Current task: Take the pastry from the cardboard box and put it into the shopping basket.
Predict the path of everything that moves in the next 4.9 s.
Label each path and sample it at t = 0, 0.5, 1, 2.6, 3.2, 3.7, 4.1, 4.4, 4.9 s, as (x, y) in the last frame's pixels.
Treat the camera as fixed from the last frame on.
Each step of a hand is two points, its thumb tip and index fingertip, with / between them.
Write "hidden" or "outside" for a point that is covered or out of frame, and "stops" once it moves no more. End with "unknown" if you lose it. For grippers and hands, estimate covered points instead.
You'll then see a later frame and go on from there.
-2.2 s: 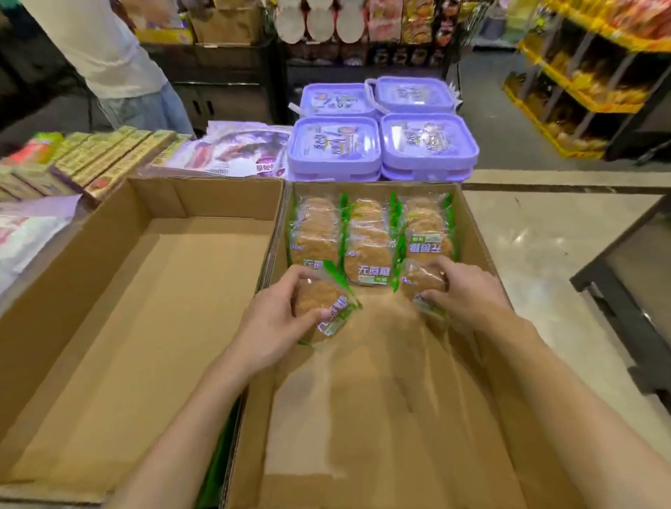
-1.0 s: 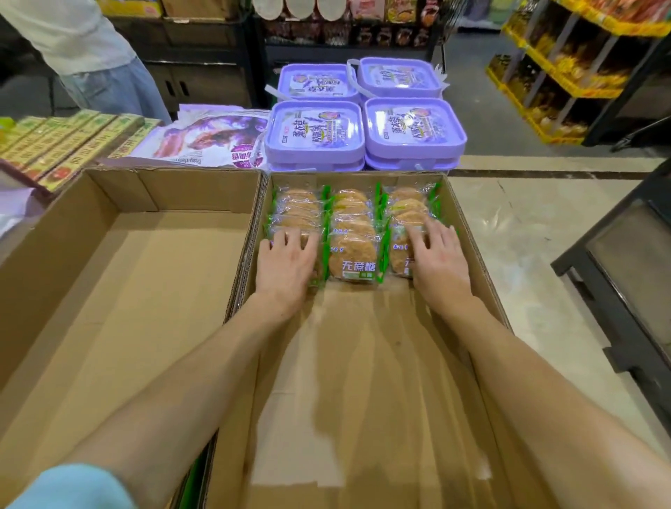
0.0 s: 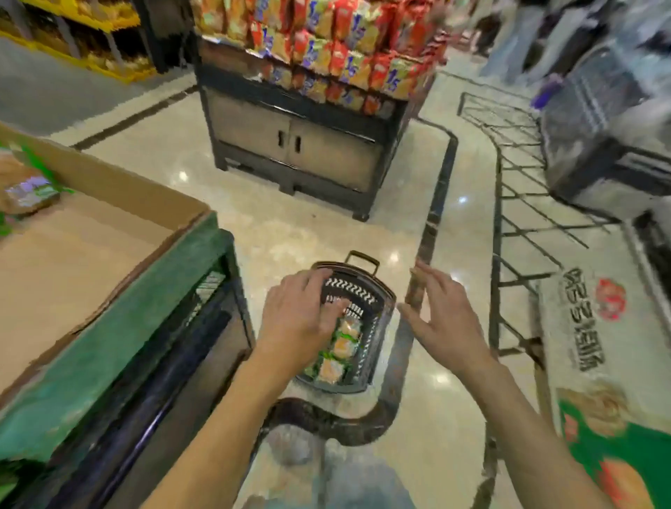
round pastry in green-edged wrapper: (329, 315) (329, 315) (329, 315) (329, 315) (329, 312) (330, 316) (327, 317) (341, 314) (460, 425)
round pastry in green-edged wrapper: (349, 327) (349, 327) (349, 327) (349, 327) (335, 277) (335, 280) (334, 276) (360, 268) (408, 312)
left hand: (344, 297)/(326, 274) (498, 318)/(465, 303) (419, 264)/(397, 266) (336, 326)/(325, 332) (336, 310)/(323, 312) (331, 313)/(320, 314) (332, 313)/(322, 315) (347, 310)/(332, 319) (470, 431)/(462, 464)
right hand: (400, 302)/(413, 271) (543, 345)/(547, 318) (452, 259)/(443, 242) (355, 325)/(346, 322) (337, 276)/(330, 268) (338, 278)/(331, 270) (336, 274)/(328, 269) (361, 266)/(352, 255) (420, 304)/(396, 289)

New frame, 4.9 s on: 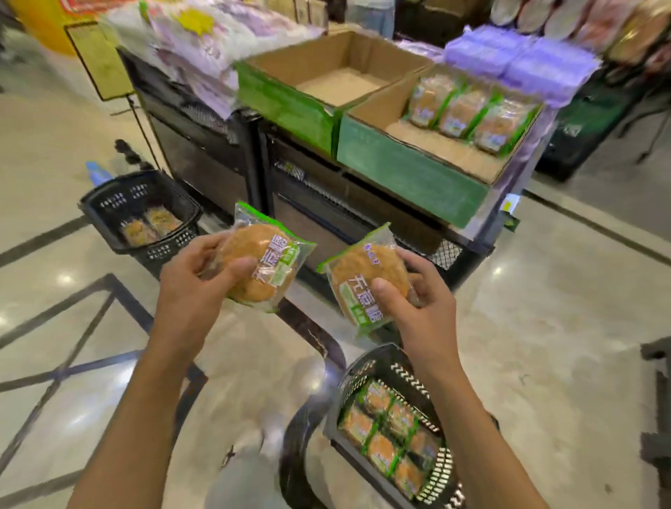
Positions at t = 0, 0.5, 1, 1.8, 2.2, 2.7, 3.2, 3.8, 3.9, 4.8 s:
round pastry in green-edged wrapper: (260, 261) (252, 123) (417, 76) (461, 100) (458, 108) (458, 104) (455, 101) (455, 101) (455, 101) hidden
round pastry in green-edged wrapper: (368, 277) (325, 163) (472, 109) (492, 131) (490, 134) (490, 134) (493, 133) (493, 133) (493, 133) hidden
left hand: (253, 261)/(240, 234) (255, 135)/(252, 111) (417, 90)/(423, 74) (460, 116)/(469, 108) (436, 128)/(465, 108) (439, 126)/(460, 101) (430, 117)/(454, 80) (445, 108)/(459, 74) (455, 107)/(468, 83) (385, 340)/(411, 352)
right hand: (374, 285)/(390, 254) (321, 157)/(341, 130) (468, 105)/(485, 88) (495, 127)/(506, 119) (495, 140)/(500, 122) (497, 140)/(502, 124) (449, 147)/(464, 113) (468, 117)/(490, 93) (487, 116)/(510, 97) (344, 405)/(369, 439)

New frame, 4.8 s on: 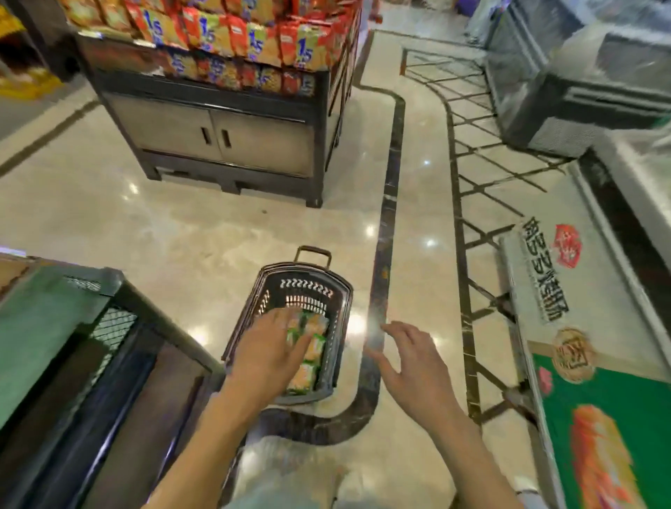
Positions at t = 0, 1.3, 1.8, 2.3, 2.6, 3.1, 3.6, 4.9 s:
round pastry in green-edged wrapper: hidden (280, 341) (280, 341) (280, 341) (281, 339) (282, 337) (263, 332) outside
round pastry in green-edged wrapper: (311, 349) (311, 349) (311, 351) (310, 344) (305, 318) (297, 310) (273, 280) outside
left hand: (312, 331)/(299, 312) (284, 321)/(277, 328) (291, 358)/(284, 365) (284, 349)/(275, 354) (284, 333)/(268, 340) (288, 333)/(274, 335) (263, 326)/(244, 343) outside
right hand: (374, 347)/(380, 321) (300, 305)/(291, 304) (318, 344)/(300, 348) (311, 343)/(302, 344) (304, 317)/(299, 314) (297, 309)/(291, 303) (275, 278)/(259, 270) outside

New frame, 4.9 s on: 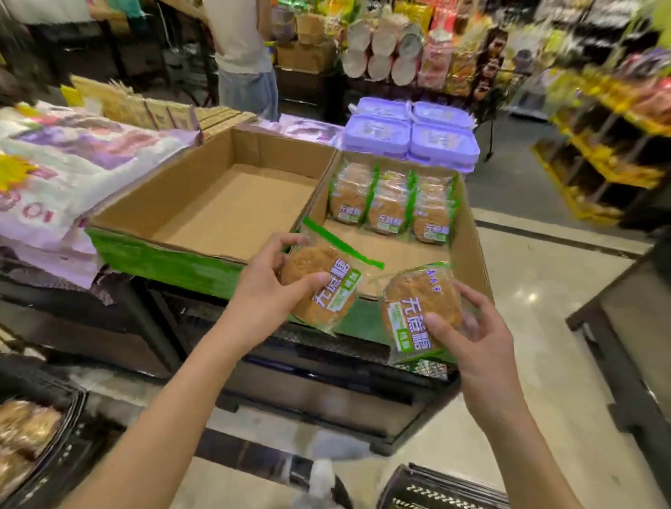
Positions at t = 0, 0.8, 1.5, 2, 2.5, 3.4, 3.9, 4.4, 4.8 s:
round pastry in green-edged wrapper: (324, 282) (349, 203) stops
round pastry in green-edged wrapper: (421, 312) (386, 210) (383, 214) stops
left hand: (327, 278)/(312, 244) (347, 204)/(359, 189) (343, 211)/(363, 184) (402, 241)/(417, 225) outside outside outside outside outside
right hand: (427, 319)/(447, 284) (385, 217)/(391, 204) (393, 225)/(394, 204) (430, 268)/(456, 258) outside outside outside outside outside

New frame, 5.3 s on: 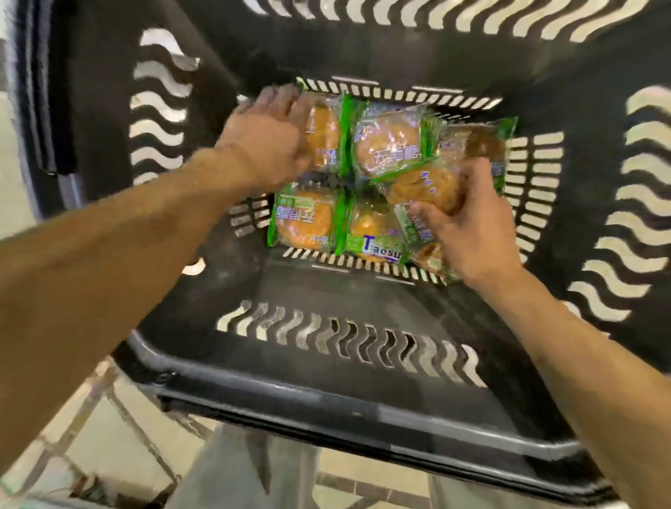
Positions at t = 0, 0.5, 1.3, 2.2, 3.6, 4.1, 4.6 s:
round pastry in green-edged wrapper: (312, 132) (328, 142) hidden hidden hidden hidden hidden
left hand: (309, 158)/(306, 95) (321, 171)/(301, 104) unknown

